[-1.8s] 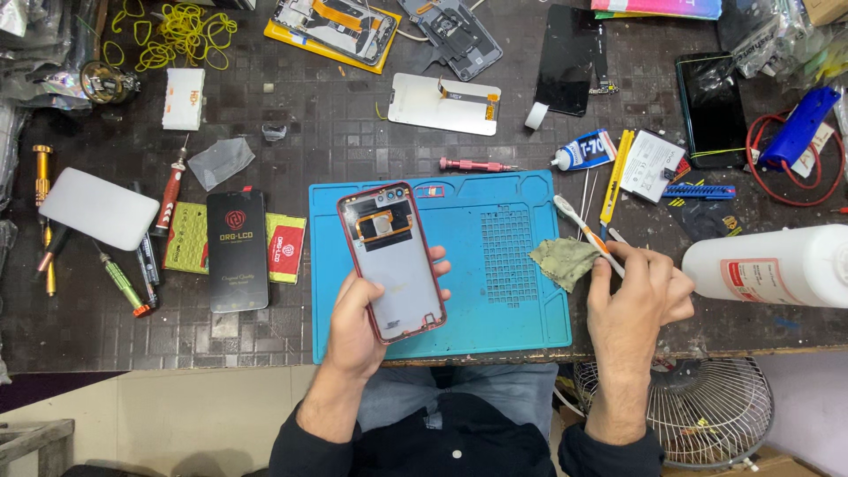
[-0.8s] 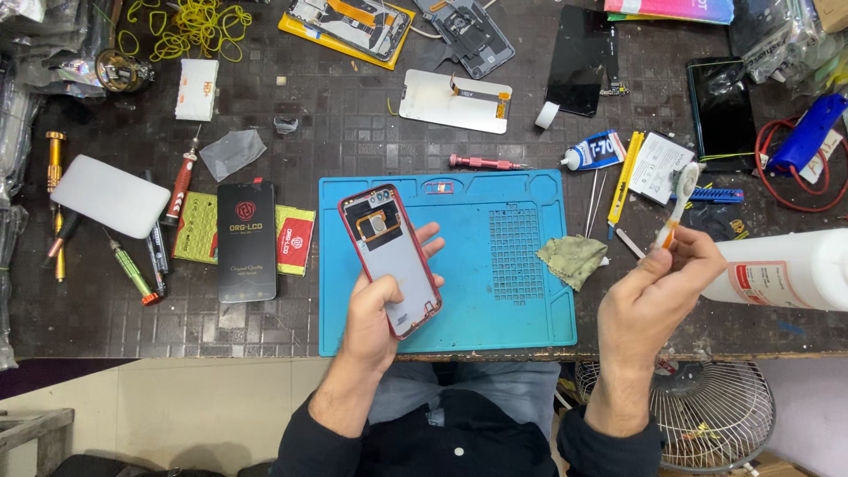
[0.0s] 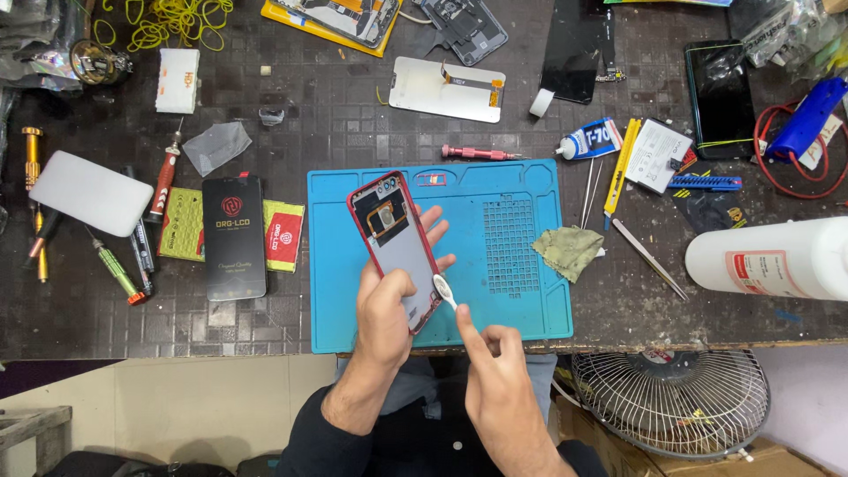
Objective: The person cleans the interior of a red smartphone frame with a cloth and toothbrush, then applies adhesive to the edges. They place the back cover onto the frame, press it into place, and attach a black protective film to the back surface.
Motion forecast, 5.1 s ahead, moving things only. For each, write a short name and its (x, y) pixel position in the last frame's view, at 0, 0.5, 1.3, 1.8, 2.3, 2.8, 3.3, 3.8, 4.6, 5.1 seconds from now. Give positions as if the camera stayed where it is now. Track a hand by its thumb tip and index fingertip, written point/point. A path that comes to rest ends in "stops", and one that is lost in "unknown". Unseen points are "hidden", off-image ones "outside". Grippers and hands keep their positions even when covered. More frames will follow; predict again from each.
red phone back cover: (395, 249) (394, 248) (405, 253) (381, 248) (385, 269) (381, 263) (457, 306) (454, 254) (392, 245) (401, 246)
orange and white toothbrush: (465, 322) (465, 319) (453, 343) (463, 351) (489, 330) (485, 343) (547, 244) (546, 255) (484, 283) (486, 288)
left hand: (408, 283)/(418, 208) (401, 259)/(419, 206) (344, 230)/(440, 203) (308, 250)/(416, 199) (316, 319)/(430, 219) (315, 299)/(424, 213) (433, 257)/(495, 273) (333, 224)/(440, 220) (334, 246)/(431, 208) (333, 247)/(432, 213)
right hand: (475, 361)/(461, 305) (479, 362)/(466, 307) (476, 386)/(447, 330) (480, 387)/(461, 341) (495, 354)/(488, 321) (489, 361)/(486, 326) (524, 264)/(518, 243) (525, 265)/(519, 266) (490, 311)/(480, 264) (497, 322)/(471, 270)

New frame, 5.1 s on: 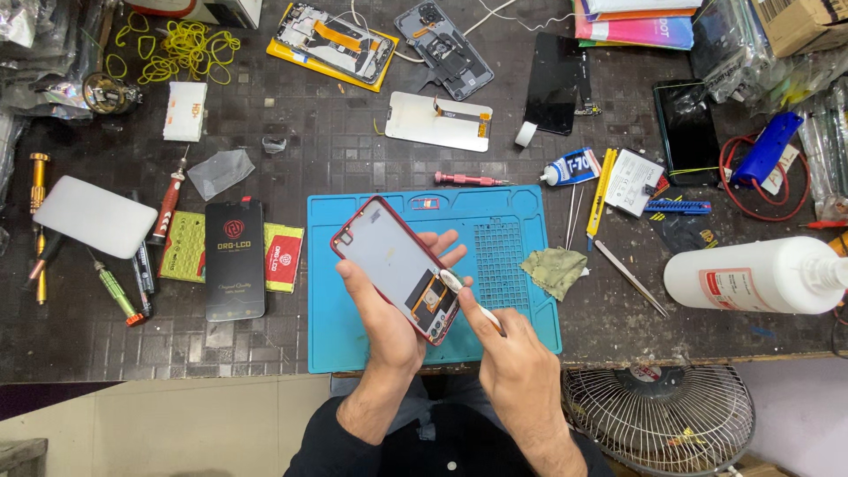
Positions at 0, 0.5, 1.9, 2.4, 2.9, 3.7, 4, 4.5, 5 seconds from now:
red phone back cover: (399, 269) (399, 272) (295, 294) (440, 228) (386, 225) (405, 257) (400, 253) (388, 258) (388, 270)
orange and white toothbrush: (480, 309) (483, 313) (509, 329) (532, 321) (525, 331) (470, 331) (466, 339) (457, 344) (513, 291)
left hand: (335, 270)/(427, 238) (335, 264)/(426, 238) (248, 271)/(378, 342) (478, 272)/(445, 192) (310, 204)/(437, 198) (344, 277)/(446, 229) (344, 260)/(439, 220) (331, 260)/(421, 224) (332, 269)/(402, 227)
right hand: (490, 342)/(465, 291) (493, 353)/(475, 295) (514, 351)/(515, 309) (527, 343)/(533, 299) (517, 352)/(525, 314) (483, 385)/(465, 329) (482, 382)/(463, 329) (474, 389)/(452, 336) (530, 310)/(525, 278)

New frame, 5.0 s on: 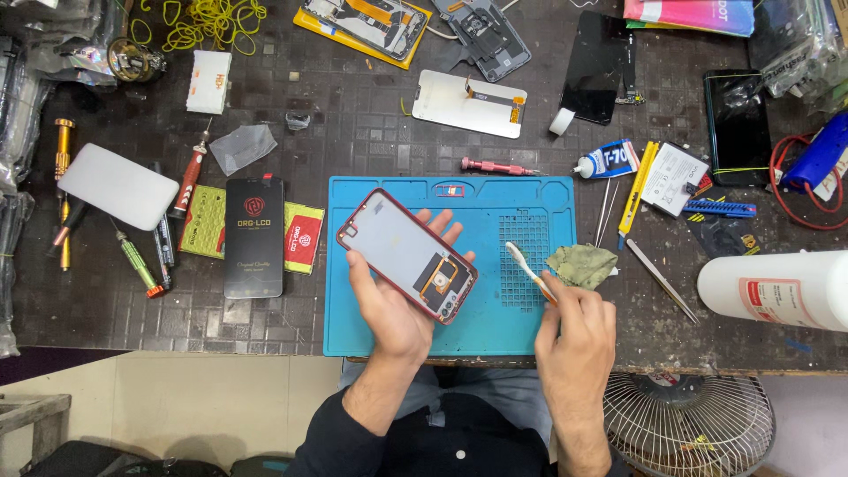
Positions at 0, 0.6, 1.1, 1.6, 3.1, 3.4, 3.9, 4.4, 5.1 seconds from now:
red phone back cover: (407, 256) (441, 279) (493, 271) (514, 265) (522, 264) (528, 263) (555, 264) (568, 261) (569, 262)
orange and white toothbrush: (545, 289) (569, 275) stops
phone body with black screen and exposed battery: (253, 238) (253, 238) (253, 238) (248, 234) (209, 235) (253, 235) (358, 267) (424, 288) (433, 280)
left hand: (349, 251)/(423, 212) (412, 263)/(459, 239) (364, 298)/(381, 282) (286, 266)/(238, 243) (181, 252)/(197, 236) (217, 249)/(242, 229) (317, 262)/(340, 253) (393, 271)/(404, 269) (406, 274)/(409, 258)
right hand: (551, 306)/(548, 272) (483, 335)/(487, 321) (506, 320)/(525, 333) (516, 314)/(535, 329) (527, 308)/(547, 325) (531, 308)/(552, 325) (562, 317)/(591, 324) (587, 318)/(610, 318) (589, 320)/(612, 317)

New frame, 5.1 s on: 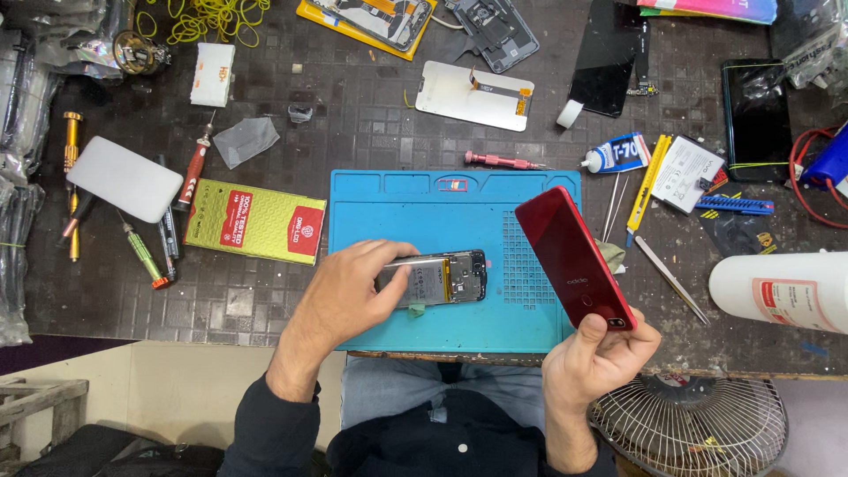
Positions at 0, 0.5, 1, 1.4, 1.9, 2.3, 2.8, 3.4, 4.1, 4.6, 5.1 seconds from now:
red phone back cover: (575, 261) (574, 261) (543, 264) (535, 265) (497, 272) (473, 283) (465, 301) (435, 310) (375, 251) (374, 250) (356, 241)
left hand: (406, 270)/(410, 254) (406, 269)/(408, 250) (406, 271)/(408, 250) (406, 272)/(409, 251) (407, 269)/(410, 247) (408, 274)/(410, 247) (403, 269)/(405, 234) (378, 304)/(380, 297) (333, 262)/(326, 258) (331, 260)/(325, 258) (315, 254)/(307, 253)
right hand: (593, 321)/(617, 319) (594, 321)/(618, 320) (561, 316)/(590, 321) (548, 311)/(576, 318) (537, 314)/(544, 326) (530, 316)/(532, 331) (528, 317)/(535, 331) (510, 332)/(538, 329) outside (482, 445)/(467, 399) (438, 313)/(440, 239)

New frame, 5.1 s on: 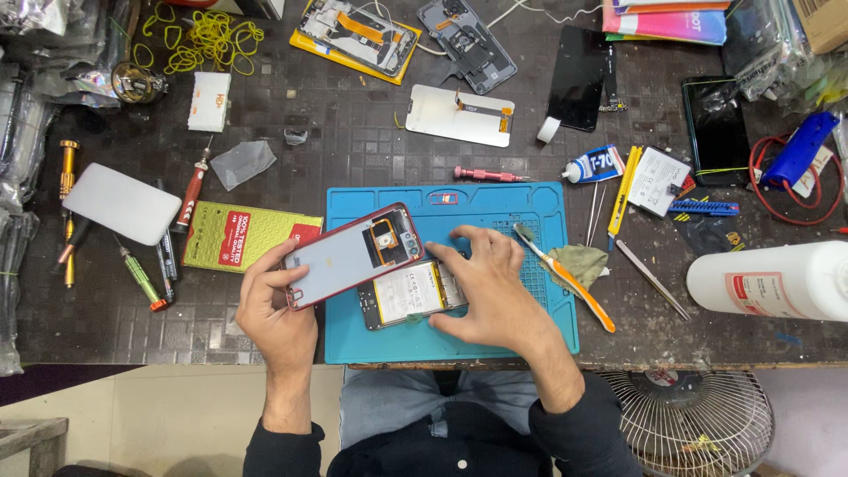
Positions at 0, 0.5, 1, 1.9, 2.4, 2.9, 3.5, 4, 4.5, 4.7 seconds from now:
red phone back cover: (352, 256) (358, 246) (360, 254) (379, 277) (379, 276) (407, 293) (345, 248) (417, 286) (438, 267) (434, 266)
orange and white toothbrush: (566, 274) (566, 274) (566, 274) (566, 274) (580, 270) (630, 256) stops
left hand: (313, 271)/(305, 269) (318, 263)/(313, 258) (326, 262)/(316, 254) (340, 288)/(333, 282) (341, 284)/(327, 282) (353, 295)/(341, 287) (299, 283)/(314, 270) (355, 289)/(375, 273) (376, 261)/(398, 263) (374, 257)/(395, 259)
right hand: (434, 322)/(433, 251) (442, 323)/(451, 261) (465, 282)/(479, 257) (523, 288)/(543, 275) (569, 274)/(584, 266) (563, 283)/(601, 254) (554, 301)/(565, 310) (500, 306)/(522, 261) (485, 296)/(476, 247) (485, 294)/(468, 238)

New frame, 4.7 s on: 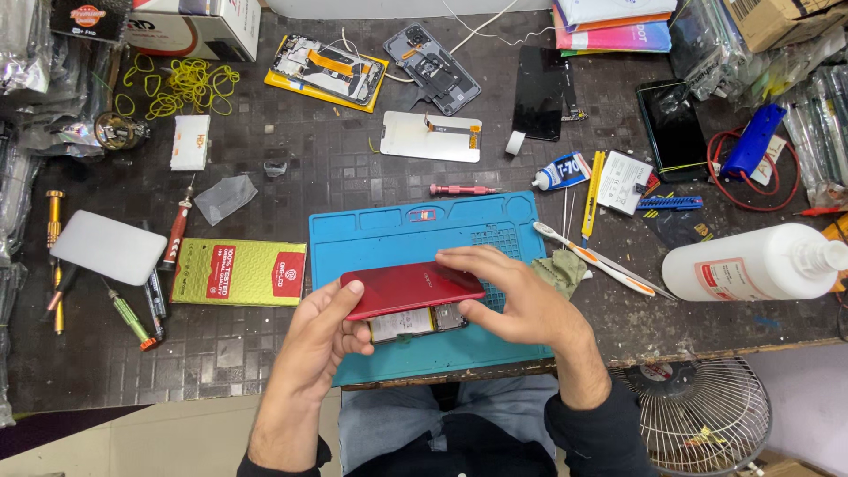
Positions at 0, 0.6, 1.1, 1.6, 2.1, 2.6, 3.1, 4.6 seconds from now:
red phone back cover: (412, 288) (404, 283) (417, 252) (414, 259) (418, 263) (421, 252) stops
left hand: (354, 284)/(376, 285) (333, 277)/(362, 280) (421, 303)/(415, 281) (438, 285)/(431, 270) (425, 299)/(426, 284) (424, 294)/(429, 279) (427, 288)/(427, 277) (426, 295)/(439, 282)
right hand: (463, 310)/(441, 257) (462, 306)/(427, 257) (475, 282)/(434, 242) (474, 292)/(436, 243) (462, 299)/(441, 247) stops

